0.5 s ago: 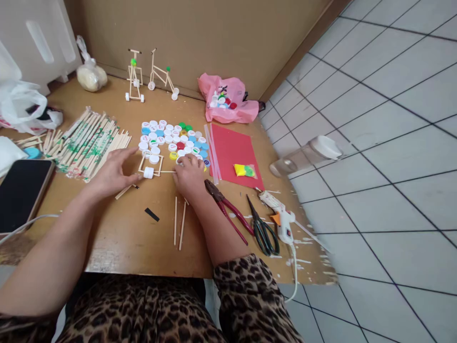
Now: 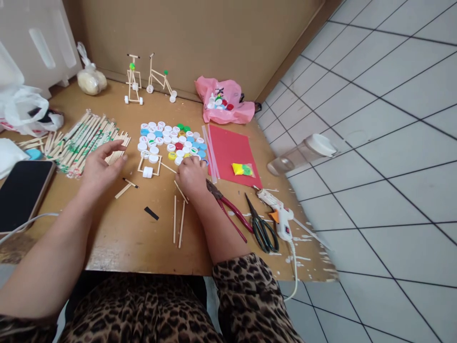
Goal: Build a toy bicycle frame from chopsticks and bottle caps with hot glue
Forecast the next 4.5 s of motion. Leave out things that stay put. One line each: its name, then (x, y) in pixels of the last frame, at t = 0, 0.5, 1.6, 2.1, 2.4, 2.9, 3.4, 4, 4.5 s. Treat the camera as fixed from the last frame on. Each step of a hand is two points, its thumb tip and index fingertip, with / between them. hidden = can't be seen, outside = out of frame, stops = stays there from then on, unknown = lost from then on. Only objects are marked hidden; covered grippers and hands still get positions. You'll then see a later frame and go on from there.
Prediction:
single short chopstick piece: (169, 169) (184, 167) (219, 142) (216, 144) (209, 147) (197, 165) (166, 169) (151, 177) (128, 149)
left hand: (125, 155)/(124, 143) (119, 149)/(119, 143) (107, 143)/(104, 145) (110, 162)/(91, 173) (198, 270)/(206, 279) (177, 183)/(173, 183) (161, 163)/(152, 160) (163, 187)/(155, 187) (144, 159)/(135, 160)
right hand: (179, 170)/(177, 170) (186, 168)/(182, 170) (215, 156)/(222, 159) (212, 157)/(218, 161) (206, 159)/(212, 162) (202, 165)/(207, 166) (173, 176)/(179, 177) (189, 180)/(189, 180) (191, 188)/(183, 179)

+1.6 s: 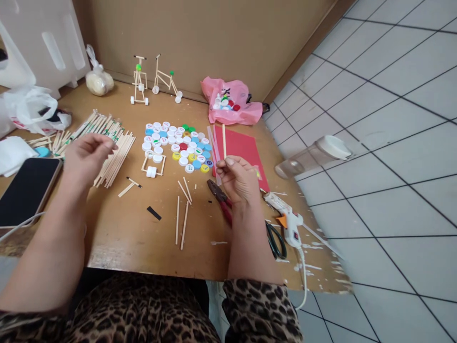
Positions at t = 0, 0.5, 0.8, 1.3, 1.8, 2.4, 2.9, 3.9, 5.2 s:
single short chopstick piece: (224, 143) (221, 145) (214, 147) (201, 165) (170, 169) (154, 176) (132, 147) (166, 183) (167, 182)
pair of short chopstick pieces: (186, 191) (186, 191) (186, 191) (186, 191) (186, 191) (186, 191) (188, 185) (211, 164) (171, 183)
left hand: (112, 142)/(109, 144) (113, 160)/(95, 171) (200, 274)/(208, 284) (181, 183)/(177, 183) (165, 163)/(156, 160) (166, 187)/(158, 187) (148, 158)/(139, 159) (176, 196)/(170, 197) (176, 191)/(171, 193)
right hand: (220, 156)/(227, 160) (216, 158)/(223, 162) (210, 159)/(216, 162) (206, 166)/(212, 167) (176, 176)/(183, 178) (193, 181)/(192, 181) (195, 189)/(187, 180) (209, 159)/(211, 161) (159, 205)/(168, 157)

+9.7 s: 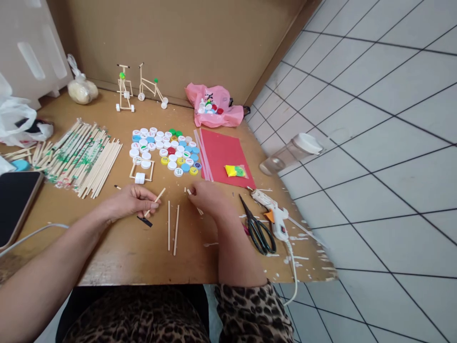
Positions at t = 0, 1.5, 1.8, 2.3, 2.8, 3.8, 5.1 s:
single short chopstick piece: (156, 200) (183, 227) (186, 226) (191, 221) (186, 210) (180, 201) (170, 206)
left hand: (164, 209)/(160, 208) (176, 254)/(186, 239) (179, 246)/(189, 232) (186, 237)/(177, 244) (183, 224)/(176, 234) (170, 214)/(171, 218) (173, 208)/(169, 205)
right hand: (195, 194)/(193, 202) (194, 219)/(195, 222) (199, 217)/(197, 220) (205, 209)/(204, 212) (196, 195)/(197, 197) (193, 192)/(195, 195) (178, 192)/(183, 197)

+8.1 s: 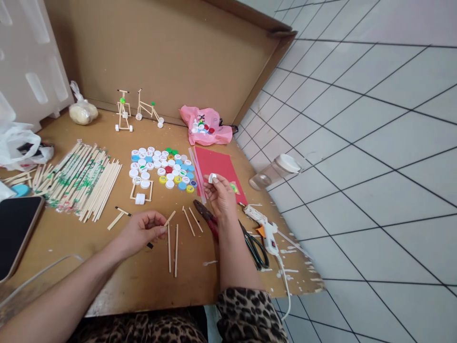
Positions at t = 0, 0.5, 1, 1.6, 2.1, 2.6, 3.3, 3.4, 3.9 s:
white bottle cap with dark print: (212, 178) (197, 181) (176, 193) stops
right hand: (209, 175)/(210, 175) (193, 176)/(195, 179) (175, 192)/(170, 190) (199, 179)/(193, 179) (191, 179)/(184, 178) (181, 173)/(173, 169) (176, 174)/(175, 170) (177, 169)/(176, 165) (168, 166)/(165, 162)

